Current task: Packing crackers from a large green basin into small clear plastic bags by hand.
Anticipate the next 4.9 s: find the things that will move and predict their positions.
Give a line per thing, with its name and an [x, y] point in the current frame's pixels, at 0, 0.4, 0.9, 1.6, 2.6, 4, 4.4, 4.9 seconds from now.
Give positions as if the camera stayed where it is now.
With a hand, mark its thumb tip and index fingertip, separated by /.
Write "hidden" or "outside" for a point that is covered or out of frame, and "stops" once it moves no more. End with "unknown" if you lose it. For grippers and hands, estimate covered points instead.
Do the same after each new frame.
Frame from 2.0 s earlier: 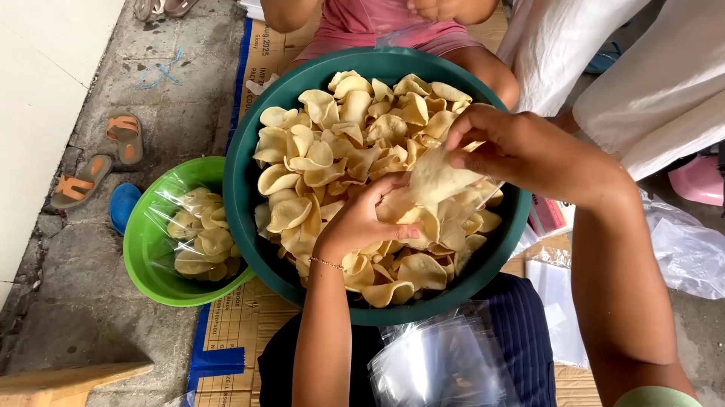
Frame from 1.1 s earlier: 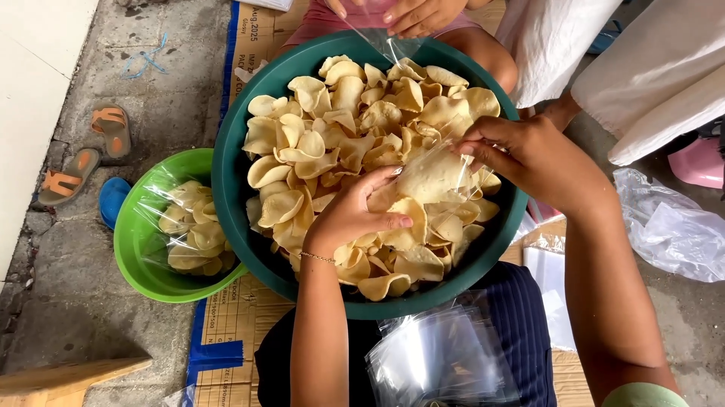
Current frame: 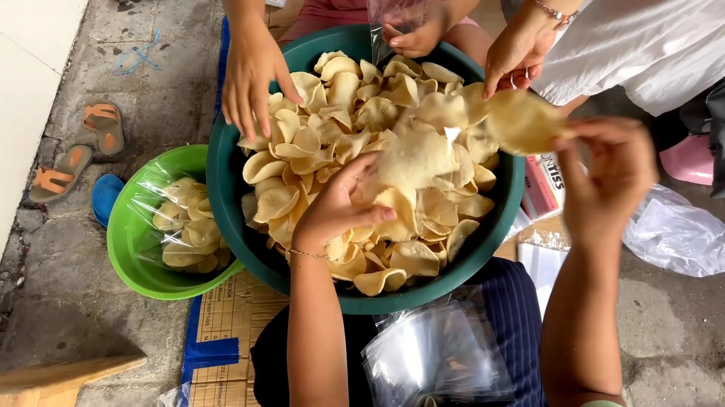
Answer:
clear plastic bag of crackers: [412, 172] [423, 199] [423, 195] [407, 176] [399, 179] [395, 176] [388, 155] [343, 139]
pale flat cracker: [413, 156] [422, 186] hidden hidden hidden hidden hidden hidden
large yellow curled cracker: [524, 122] [483, 175] [437, 186] [416, 173] [402, 179] [396, 180] [385, 168] [336, 150]
left hand: [390, 219]/[390, 155] [398, 240]/[407, 172] [401, 233]/[402, 172] [401, 219]/[393, 151] [401, 206]/[392, 155] [401, 196]/[398, 148] [389, 180]/[376, 135] [336, 164]/[317, 115]
right hand: [558, 139]/[581, 130] [525, 160]/[521, 146] [482, 163]/[475, 158] [457, 181]/[449, 154] [429, 180]/[436, 172] [416, 179]/[427, 174] [481, 172]/[495, 143] [486, 169]/[495, 145]

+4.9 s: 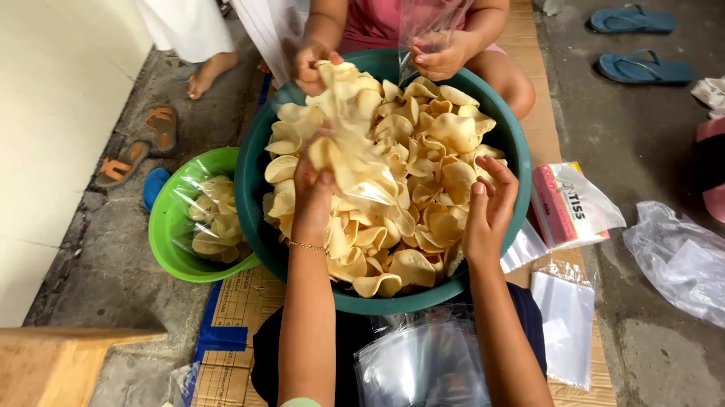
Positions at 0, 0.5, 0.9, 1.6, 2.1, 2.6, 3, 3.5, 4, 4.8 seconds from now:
clear plastic bag of crackers: [346, 147] [85, 241] [129, 256] [209, 227] [220, 218] stops
large yellow curled cracker: [334, 156] [79, 263] [128, 268] hidden hidden hidden hidden hidden hidden hidden
clear plastic bag: hidden hidden hidden hidden hidden [427, 368] [421, 366] [422, 365] [433, 365] [396, 146]
left hand: [330, 168]/[322, 124] [77, 269]/[41, 264] [131, 266]/[99, 275] [201, 247]/[178, 242] [104, 233]/[36, 234] [417, 386]/[418, 352] [395, 352]/[400, 324] [398, 337]/[397, 333] [407, 369]/[414, 365] [382, 139]/[396, 126]
right hand: [478, 181]/[489, 159] [478, 182]/[489, 159] [476, 181]/[485, 157] [472, 179]/[480, 158] [472, 178]/[480, 157] [476, 179]/[485, 161] [476, 179]/[481, 159] [477, 179]/[481, 159] [486, 178]/[489, 156] [411, 134]/[408, 114]

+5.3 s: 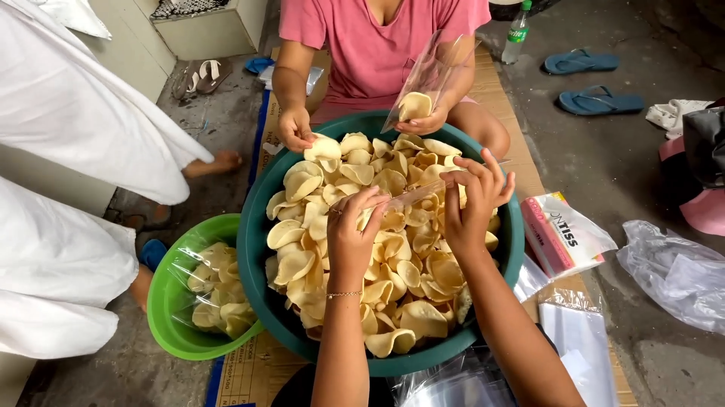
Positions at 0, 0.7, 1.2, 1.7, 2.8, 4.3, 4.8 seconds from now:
clear plastic bag: [410, 197] [407, 226] [394, 226] [404, 228] [399, 208] [291, 227] [305, 224]
small pale curled cracker: hidden hidden hidden hidden hidden [388, 209] [402, 195]
left hand: [386, 203]/[381, 186] [388, 212]/[373, 214] [379, 204]/[380, 211] [391, 215]/[393, 209] [367, 208]/[375, 203] [321, 209]/[324, 199] [347, 198]/[345, 182]
right hand: [451, 175]/[443, 177] [427, 193]/[435, 180] [396, 217]/[396, 209] [414, 216]/[406, 202] [442, 196]/[440, 186] [397, 218]/[389, 202] [405, 199]/[409, 197]

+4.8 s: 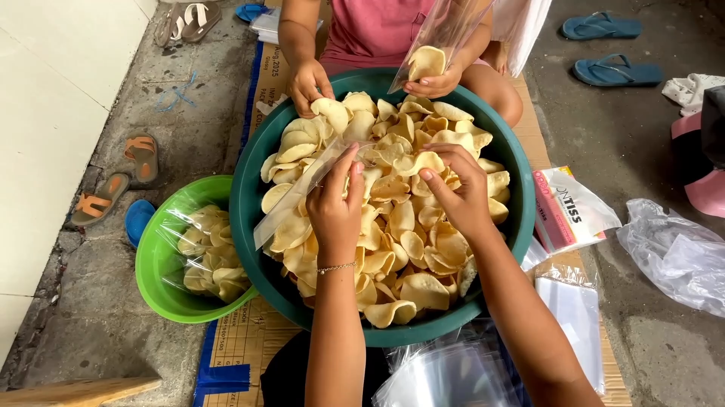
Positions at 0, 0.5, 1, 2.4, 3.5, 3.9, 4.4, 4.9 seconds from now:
clear plastic bag: [312, 190] [337, 186] [339, 167] [381, 158] [377, 153] [350, 139] [356, 133] [363, 131]
small pale curled cracker: [417, 164] [412, 165] [409, 164] [408, 158] [380, 151] [364, 149] [373, 150] [357, 142]
left hand: [358, 164]/[358, 146] [386, 167]/[387, 148] [397, 172]/[397, 151] [358, 159]/[333, 136] [368, 161]/[354, 146] [360, 158]/[345, 146] [366, 161]/[346, 147] [368, 160]/[346, 146]
right hand: [419, 169]/[423, 166] [415, 174]/[424, 172] [411, 174]/[422, 174] [440, 169]/[425, 169] [419, 173]/[410, 159] [414, 168]/[409, 155] [407, 176]/[398, 170] [398, 179]/[390, 168]

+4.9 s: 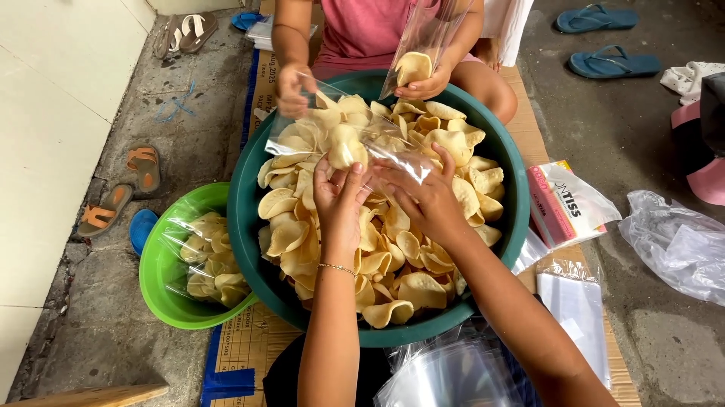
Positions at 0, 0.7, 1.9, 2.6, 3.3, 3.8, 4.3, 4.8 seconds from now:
clear plastic bag: [351, 136] [360, 135] [379, 155] [371, 167] [370, 167] [370, 163] [399, 140] [399, 137]
small pale curled cracker: [347, 147] [350, 148] [356, 146] [352, 150] [336, 158] [334, 154] [361, 152] [366, 162]
left hand: [358, 164]/[336, 151] [360, 167]/[341, 155] [324, 163]/[300, 156] [353, 170]/[337, 153] [345, 167]/[323, 147] [343, 166]/[314, 152] [348, 172]/[325, 152] [362, 174]/[344, 149]
right hand: [388, 183]/[379, 171] [394, 190]/[375, 178] [385, 196]/[362, 182] [386, 209]/[358, 172] [399, 200]/[368, 191] [408, 177]/[406, 178] [468, 156]/[459, 161] [507, 145]/[501, 117]

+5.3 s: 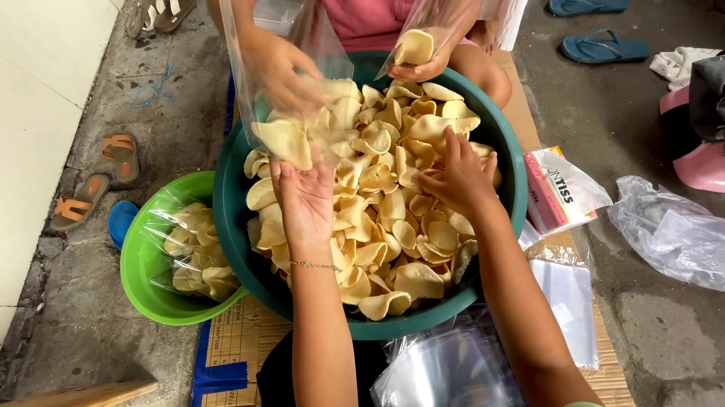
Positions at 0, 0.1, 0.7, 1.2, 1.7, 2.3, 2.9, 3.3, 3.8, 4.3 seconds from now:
clear plastic bag: [289, 90] [291, 91] [299, 92] [290, 88] [302, 94] [371, 119] [387, 137] [387, 132] [389, 158] [375, 148]
small pale curled cracker: [283, 141] [285, 144] [286, 144] [283, 142] [290, 142] [329, 139] [353, 149] [352, 147] [359, 152] [353, 144]
large pale pointed cracker: hidden hidden hidden hidden [403, 154] [461, 123] [482, 110] [470, 116] [399, 166] [394, 154]
left hand: [282, 164]/[285, 156] [284, 166]/[285, 154] [288, 168]/[281, 147] [284, 165]/[284, 161] [289, 163]/[290, 156] [335, 157]/[280, 127] [358, 167]/[307, 127] [354, 165]/[304, 129] [359, 169]/[336, 142] [346, 161]/[334, 140]
right hand: [414, 179]/[448, 128] [408, 186]/[443, 131] [359, 228]/[349, 181] [431, 145]/[433, 128] [419, 171]/[421, 148] [498, 117]/[501, 114] [518, 111]/[525, 107] [506, 115]/[509, 109] [428, 151]/[431, 138] [427, 164]/[423, 137]

